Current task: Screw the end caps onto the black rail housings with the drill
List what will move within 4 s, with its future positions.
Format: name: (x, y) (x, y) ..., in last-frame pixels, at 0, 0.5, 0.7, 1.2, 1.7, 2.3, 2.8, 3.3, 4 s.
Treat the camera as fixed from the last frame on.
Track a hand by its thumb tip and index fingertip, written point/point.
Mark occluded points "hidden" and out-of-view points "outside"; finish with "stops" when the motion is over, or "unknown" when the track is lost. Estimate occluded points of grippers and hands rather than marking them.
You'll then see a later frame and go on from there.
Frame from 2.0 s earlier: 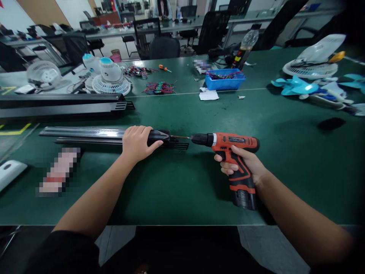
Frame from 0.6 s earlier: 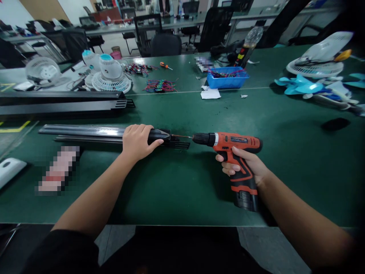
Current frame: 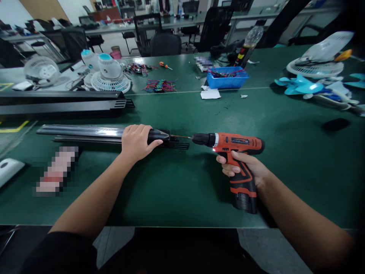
right hand: (229, 153)/(223, 156) (230, 152)/(221, 154) (228, 152)/(220, 152) (226, 156)/(224, 157) (227, 154)/(224, 156) (229, 154)/(223, 159) (226, 156)/(216, 155) (226, 154)/(214, 151) (229, 153)/(221, 154)

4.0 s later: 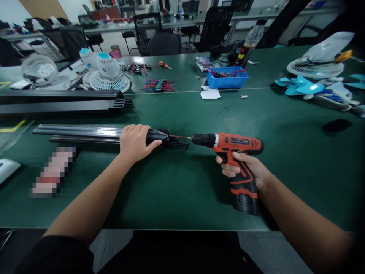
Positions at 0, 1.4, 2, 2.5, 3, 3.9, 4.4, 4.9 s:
right hand: (230, 154)/(221, 155) (227, 157)/(222, 159) (231, 146)/(218, 157) (227, 149)/(221, 159) stops

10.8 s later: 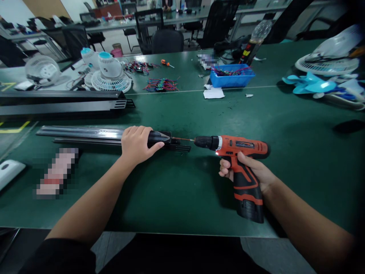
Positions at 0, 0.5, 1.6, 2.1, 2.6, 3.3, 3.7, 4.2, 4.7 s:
right hand: (236, 153)/(226, 160) (235, 154)/(225, 160) (235, 154)/(225, 158) (232, 156)/(218, 155) (230, 155)/(218, 157) (233, 156)/(220, 159) (236, 157)/(225, 157) (235, 156)/(226, 160) (235, 155)/(226, 160)

